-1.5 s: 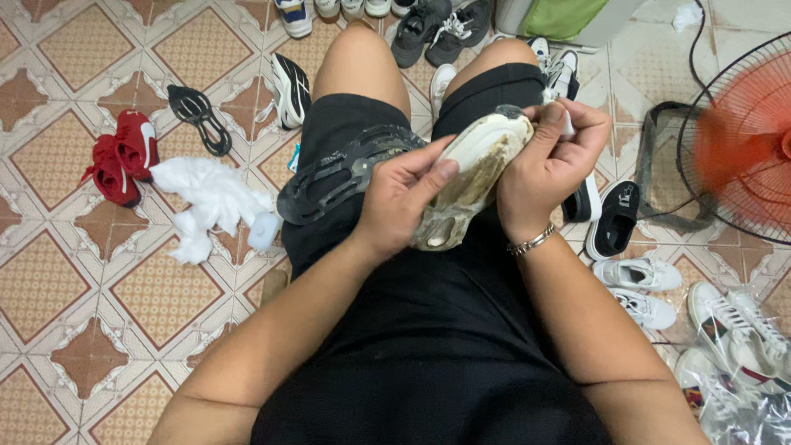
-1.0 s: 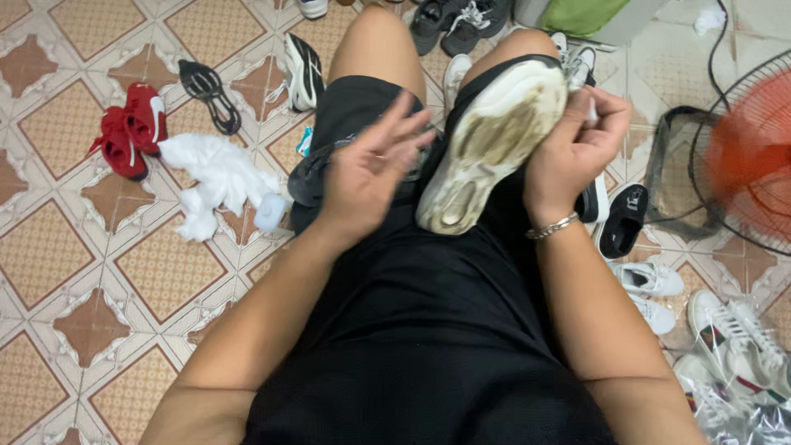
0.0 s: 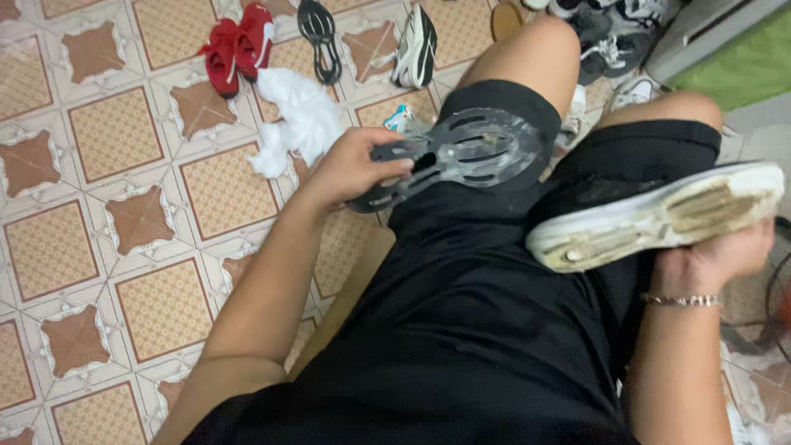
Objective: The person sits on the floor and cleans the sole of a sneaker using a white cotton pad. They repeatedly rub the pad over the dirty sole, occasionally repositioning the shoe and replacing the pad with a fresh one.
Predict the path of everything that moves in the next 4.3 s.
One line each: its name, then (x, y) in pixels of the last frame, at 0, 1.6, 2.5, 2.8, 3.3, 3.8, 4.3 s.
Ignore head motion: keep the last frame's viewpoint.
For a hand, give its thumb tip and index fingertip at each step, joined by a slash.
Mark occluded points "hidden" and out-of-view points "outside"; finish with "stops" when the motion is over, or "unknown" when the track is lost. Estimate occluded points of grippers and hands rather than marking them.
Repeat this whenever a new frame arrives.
sneaker with dirty white sole: (655, 216) (610, 270) (534, 240) stops
detached black outsole: (445, 158) (284, 213) stops
large white cotton wad: (300, 111) (290, 121) (436, 112) (516, 90) (471, 97) (334, 111) (329, 112)
small white cotton pad: hidden hidden hidden hidden hidden (532, 83) (542, 98)
white plastic solvent bottle: (341, 176) (341, 176) (341, 176) (341, 176) (341, 176) (341, 176) (337, 152)
left hand: (407, 165)/(408, 151) (333, 163)/(325, 158) (410, 126)/(405, 104) (492, 105)/(484, 75) (487, 84)/(471, 70) (322, 112)/(289, 96) (332, 189)/(308, 178)
right hand: (772, 201)/(754, 181) (653, 111)/(660, 102) (520, 119)/(518, 99) (499, 125)/(515, 123) (499, 116)/(513, 113) (534, 80)/(550, 96) (524, 96)/(531, 80)

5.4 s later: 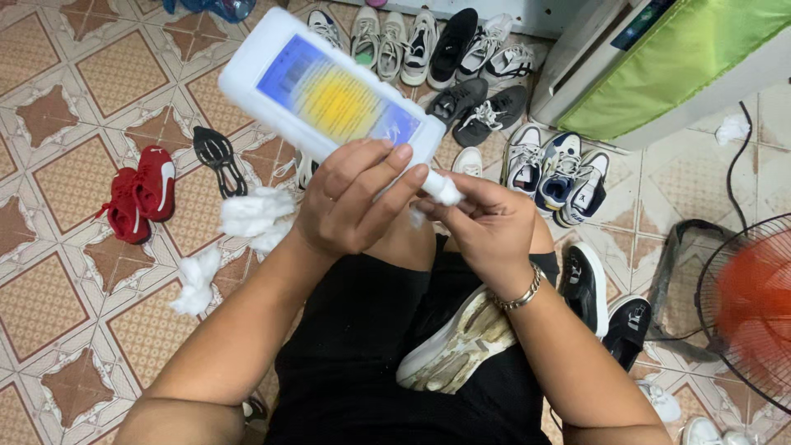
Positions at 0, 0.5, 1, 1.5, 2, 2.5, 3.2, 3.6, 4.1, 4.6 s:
sneaker with dirty white sole: (460, 342) (460, 342) (460, 342) (460, 342) (460, 342) (460, 342) (465, 311) (453, 305) (446, 303) (444, 301)
small white cotton pad: (447, 194) (447, 188) (436, 191) (499, 162) (590, 218) (563, 223) (554, 256) (524, 307) (498, 273) (467, 280)
white plastic solvent bottle: (331, 99) (339, 81) (325, 96) (257, 167) (270, 301) (272, 319) (281, 386) stops
left hand: (403, 174)/(422, 162) (425, 183)/(430, 167) (408, 181)/(418, 167) (270, 187)/(235, 158) (269, 310)/(250, 295) (311, 267)/(281, 249) (425, 384)/(417, 314) (413, 381)/(409, 321) (421, 382)/(414, 308) (415, 375)/(415, 306)
right hand: (434, 201)/(435, 175) (433, 198)/(436, 173) (421, 204)/(422, 175) (487, 166)/(493, 140) (581, 225)/(596, 200) (539, 230)/(561, 199) (540, 249)/(550, 232) (516, 308)/(537, 287) (492, 281)/(502, 264) (480, 280)/(485, 277)

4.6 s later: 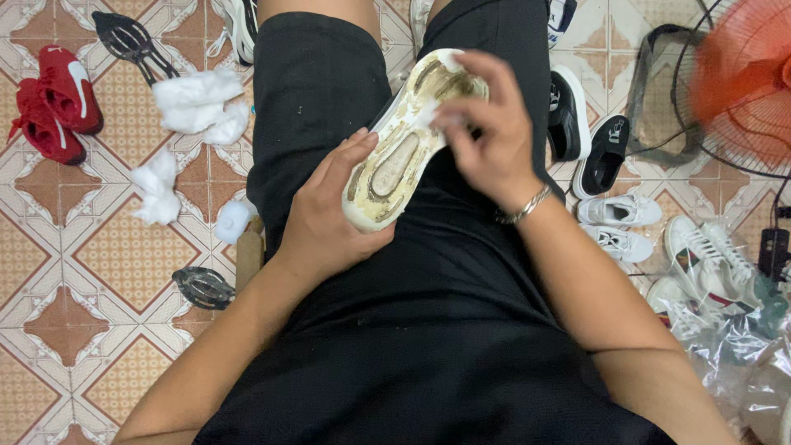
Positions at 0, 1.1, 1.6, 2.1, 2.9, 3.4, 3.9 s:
sneaker with dirty white sole: (408, 140) (414, 155) (417, 156) (413, 157) (418, 156) (418, 163) (412, 169)
small white cotton pad: (430, 116) (451, 109) (477, 95) (464, 107) (475, 96) (467, 83) (453, 90)
left hand: (390, 221)/(373, 139) (385, 229)/(375, 153) (380, 232)/(379, 157) (379, 234)/(380, 157) (382, 243)/(392, 160) stops
right hand: (445, 113)/(449, 106) (456, 98)/(463, 98) (456, 96)/(461, 99) (457, 98)/(461, 99) (464, 80)/(470, 83) (452, 91)/(456, 89) (443, 94)/(448, 91)

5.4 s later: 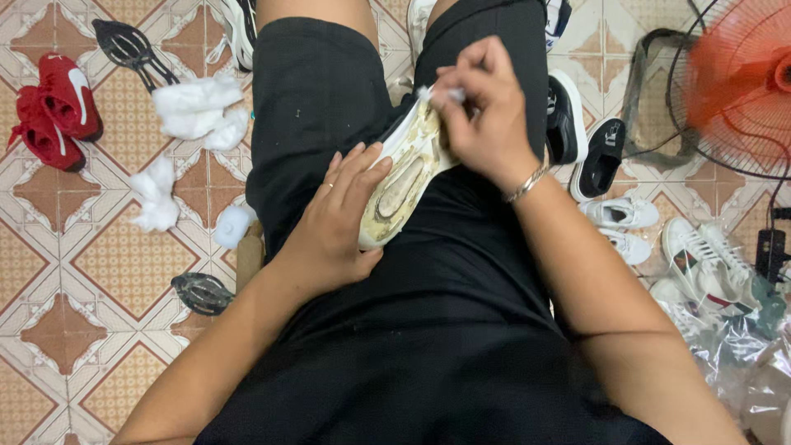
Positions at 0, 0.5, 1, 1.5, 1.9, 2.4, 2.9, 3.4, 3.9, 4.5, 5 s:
sneaker with dirty white sole: (405, 171) (402, 165) (399, 161) (402, 157) (411, 147) (403, 145) (403, 148) (400, 147) (395, 146) (392, 149) (407, 144)
small white cotton pad: (445, 95) (438, 107) (439, 121) (441, 118) (483, 94) (465, 103) (466, 105) (467, 102) (414, 133) (408, 134) (377, 162)
left hand: (377, 248)/(388, 165) (380, 242)/(386, 158) (379, 237)/(379, 155) (379, 236)/(376, 152) (381, 226)/(367, 141) (384, 216)/(365, 135) (382, 222)/(365, 138) (388, 215)/(355, 131) (390, 215)/(350, 143) (387, 217)/(357, 142) (389, 217)/(358, 141)
right hand: (424, 109)/(430, 105) (426, 113)/(428, 112) (431, 115)/(432, 116) (441, 108)/(443, 107) (471, 96)/(477, 86) (448, 108)/(450, 112) (458, 100)/(459, 104) (449, 104)/(454, 106) (403, 131)/(408, 131) (395, 137)/(397, 140) (381, 142)/(384, 146)

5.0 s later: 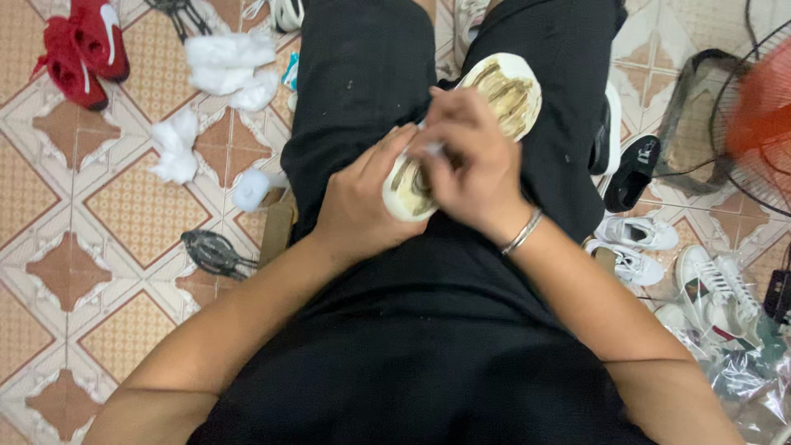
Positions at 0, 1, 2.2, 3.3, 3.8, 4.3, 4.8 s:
sneaker with dirty white sole: (462, 133) (462, 137) (546, 179) (562, 190) (554, 192) (548, 191) (554, 199)
small white cotton pad: (428, 148) (575, 77) (717, 97) (734, 131) (714, 134) (717, 128) (709, 154)
left hand: (430, 207)/(412, 123) (433, 217)/(406, 131) (513, 159)/(530, 133) (520, 156)/(526, 141) (521, 135)/(505, 134) (506, 152)/(532, 127) (524, 141)/(513, 141)
right hand: (435, 127)/(438, 133) (563, 67)/(565, 68) (703, 90)/(694, 84) (718, 123)/(714, 113) (694, 121)/(695, 116) (697, 119)/(698, 110) (687, 141)/(698, 131)

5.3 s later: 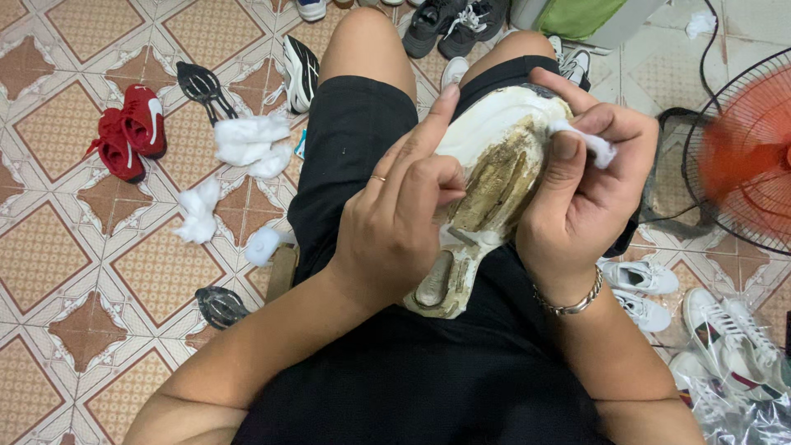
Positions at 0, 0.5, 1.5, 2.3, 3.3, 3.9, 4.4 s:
sneaker with dirty white sole: (484, 198) (477, 200) (469, 198) (462, 196) (461, 196) (469, 196) (462, 196)
small white cotton pad: (588, 142) (585, 154) (565, 128) (556, 119) stops
left hand: (456, 169)/(441, 178) (447, 181)/(464, 160) (455, 148)/(460, 146) (447, 128)/(461, 106) (450, 133)/(470, 50) (454, 173)/(445, 181) (438, 146)/(435, 142)
right hand: (567, 133)/(578, 133) (561, 145)/(576, 140) (545, 122)/(557, 116) (536, 109)/(546, 108) (529, 113)/(538, 115) (536, 116)/(548, 105) (532, 115)/(541, 115)

